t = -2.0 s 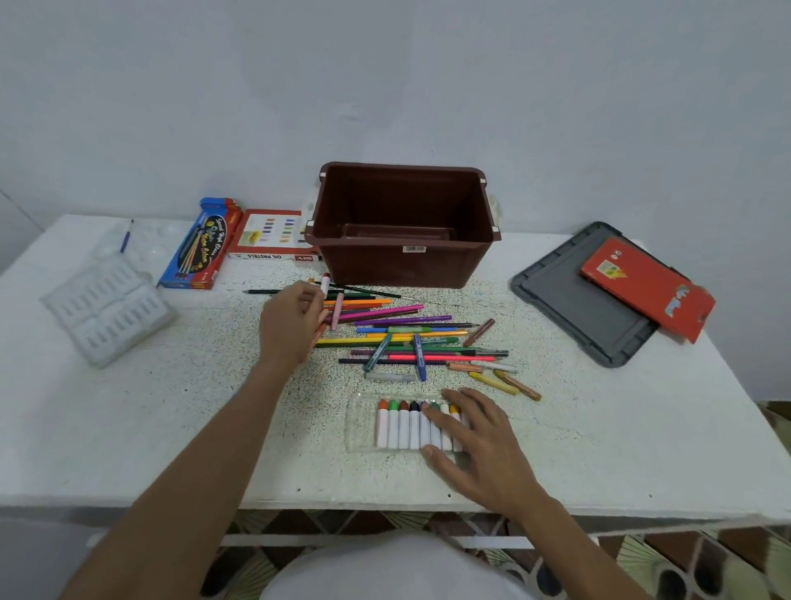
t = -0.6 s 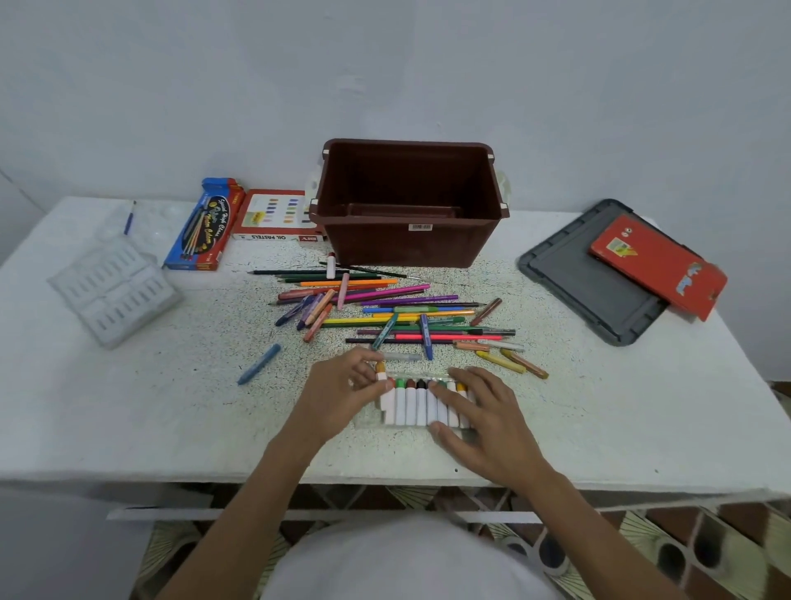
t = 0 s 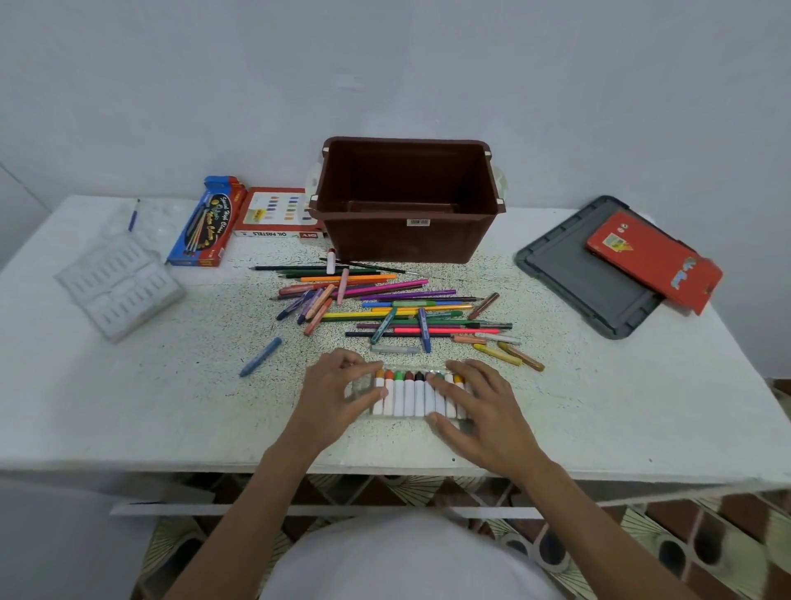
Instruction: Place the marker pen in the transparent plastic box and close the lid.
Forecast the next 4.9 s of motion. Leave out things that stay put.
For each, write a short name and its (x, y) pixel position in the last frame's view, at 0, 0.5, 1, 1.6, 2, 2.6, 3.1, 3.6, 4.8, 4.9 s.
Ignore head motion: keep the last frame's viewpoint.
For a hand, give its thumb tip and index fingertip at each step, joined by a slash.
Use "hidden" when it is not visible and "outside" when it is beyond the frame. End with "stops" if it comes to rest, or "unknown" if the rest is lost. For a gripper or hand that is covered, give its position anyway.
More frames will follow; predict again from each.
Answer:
white paint tube with red cap: (331, 262) (331, 262) (331, 262) (316, 247) (335, 277) (361, 364) (379, 367) (381, 371) (368, 375) (368, 383)
left hand: (387, 389)/(383, 362) (382, 392)/(381, 370) (335, 284)/(334, 274) (306, 260)/(315, 257) (335, 292)/(343, 282) (363, 379)/(364, 337) (365, 378)/(376, 353) (377, 379)/(375, 367) (365, 375)/(372, 340) (366, 381)/(371, 348)

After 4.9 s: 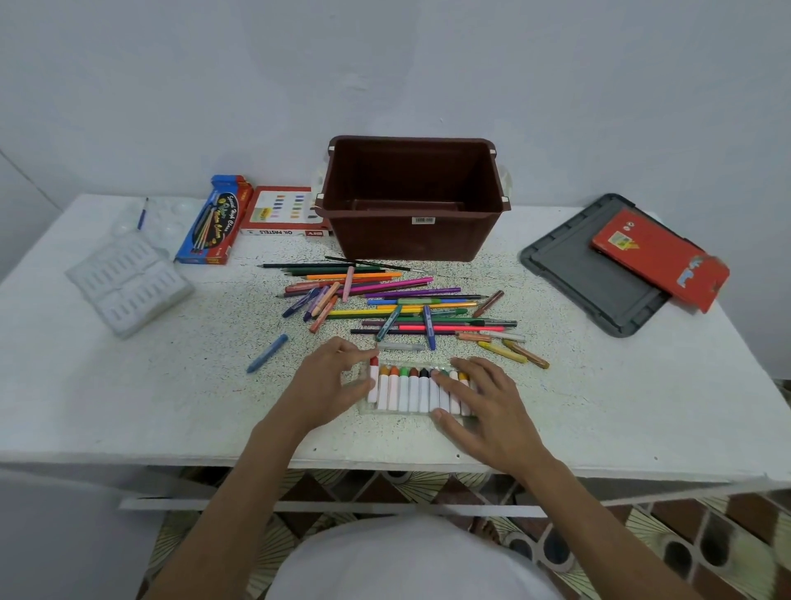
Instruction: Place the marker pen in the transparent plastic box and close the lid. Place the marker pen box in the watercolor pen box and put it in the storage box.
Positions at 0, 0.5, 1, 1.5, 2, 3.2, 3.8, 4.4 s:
left hand: (371, 377)/(377, 345) (369, 389)/(375, 366) (371, 388)/(373, 359) (415, 427)/(406, 373) (422, 424)/(417, 373) (343, 331)/(349, 314) (204, 260)/(187, 245) (227, 253)/(191, 231)
right hand: (437, 410)/(438, 372) (437, 410)/(438, 371) (438, 414)/(443, 366) (437, 436)/(448, 381) (433, 434)/(445, 380) (381, 344)/(379, 317) (234, 241)/(241, 228) (222, 220)/(222, 220)

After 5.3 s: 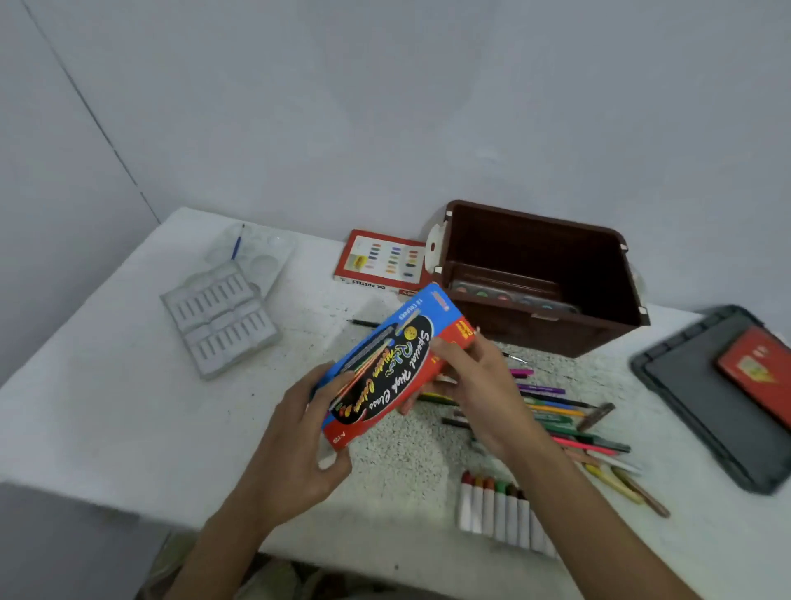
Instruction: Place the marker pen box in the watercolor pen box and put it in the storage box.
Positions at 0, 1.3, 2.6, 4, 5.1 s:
white paint tube with orange-yellow cap: (477, 506) hidden hidden (572, 526) (549, 532)
white paint tube with red cap: (465, 502) hidden hidden (567, 528) hidden
clear plastic paint tube tray: (514, 517) (514, 517) (530, 520) (599, 533) (578, 536)
blue and red watercolor box: (393, 366) (546, 516) (458, 489) (457, 501) (459, 504)
left hand: (351, 449)/(347, 372) (464, 473)/(480, 458) (475, 550)/(466, 448) (483, 570)/(475, 469) (488, 567)/(477, 467)
right hand: (431, 341)/(426, 336) (636, 545)/(622, 530) (579, 527)/(565, 494) (607, 579)/(601, 520) (587, 582)/(578, 519)

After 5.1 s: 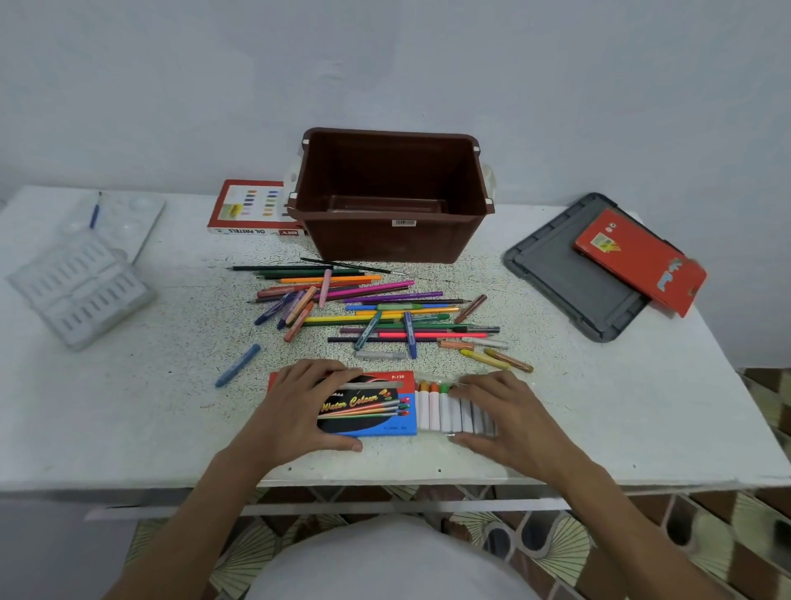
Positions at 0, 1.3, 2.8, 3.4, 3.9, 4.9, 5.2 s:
right hand: (453, 436)/(450, 392) (437, 392)/(436, 370) (435, 395)/(429, 388) (436, 404)/(423, 389) (435, 402)/(427, 384) (432, 383)/(419, 385) (440, 397)/(431, 365)

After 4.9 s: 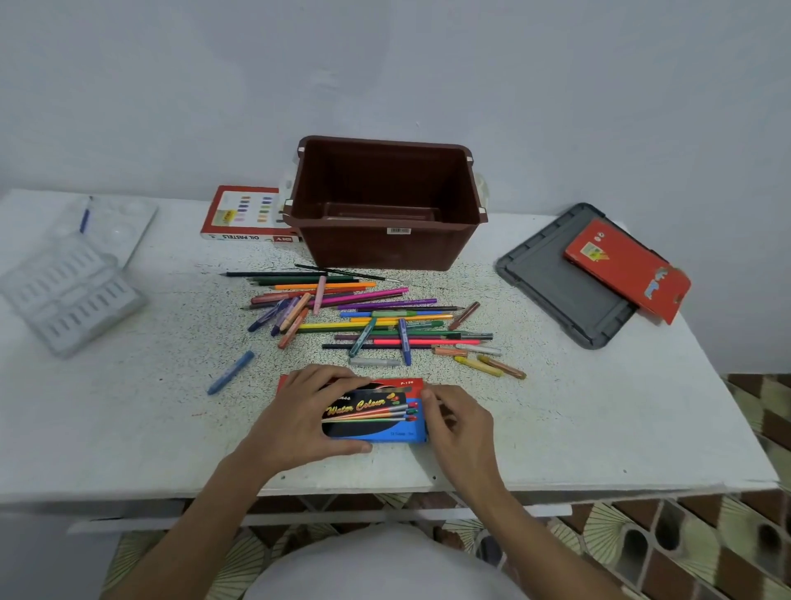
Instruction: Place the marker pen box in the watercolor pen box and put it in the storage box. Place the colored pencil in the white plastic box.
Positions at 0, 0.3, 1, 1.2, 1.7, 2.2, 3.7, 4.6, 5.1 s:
blue and red watercolor box: (351, 408) (352, 406) (351, 410) (355, 409) (389, 391) (395, 379) (378, 206) (380, 213) (380, 213)
left hand: (371, 446)/(368, 377) (370, 444)/(367, 376) (358, 394)/(331, 367) (349, 388)/(323, 370) (332, 382)/(323, 361) (329, 364)/(324, 349) (356, 206)/(347, 213) (270, 184)/(281, 170) (58, 289)/(56, 274)
right hand: (427, 390)/(414, 392) (435, 403)/(426, 371) (422, 401)/(411, 388) (422, 398)/(416, 385) (453, 382)/(446, 384) (457, 361)/(451, 374) (403, 206)/(417, 213) (326, 178)/(332, 175) (117, 253)/(131, 248)

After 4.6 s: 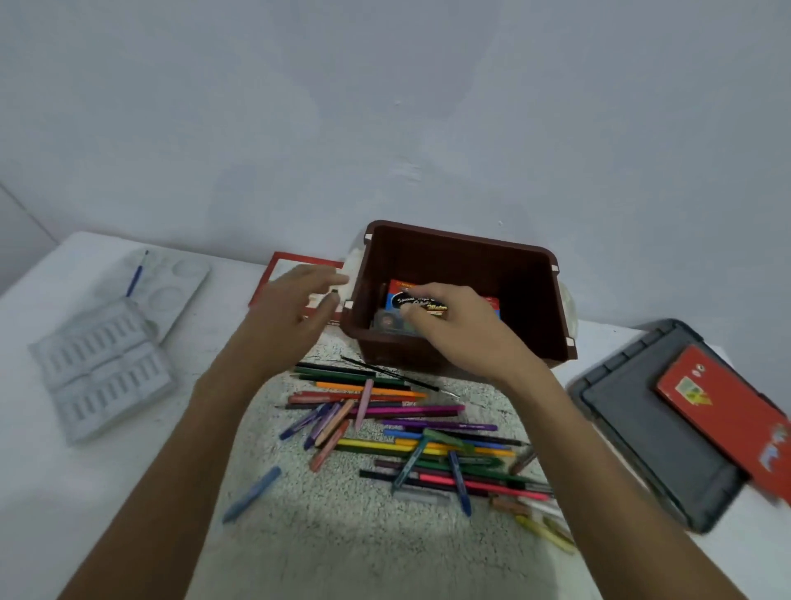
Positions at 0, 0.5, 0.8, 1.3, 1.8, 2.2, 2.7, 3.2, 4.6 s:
white ridged plastic tray: (101, 369) (101, 369) (113, 363) (183, 373) (388, 466) (441, 503) (451, 546) (441, 586) (437, 543)
left hand: (334, 295)/(348, 277) (88, 377)/(91, 355) (58, 397)/(54, 376) (98, 410)/(86, 377) (327, 484)/(332, 439) (394, 517)/(395, 475) (360, 541)/(391, 550) (383, 563)/(393, 562) (408, 550)/(408, 498)
right hand: (399, 302)/(404, 287) (154, 360)/(172, 344) (129, 385)/(160, 364) (228, 392)/(220, 385) (448, 503)/(434, 491) (505, 538)/(492, 517) (533, 560)/(507, 571) (506, 574)/(492, 571) (542, 541)/(539, 525)

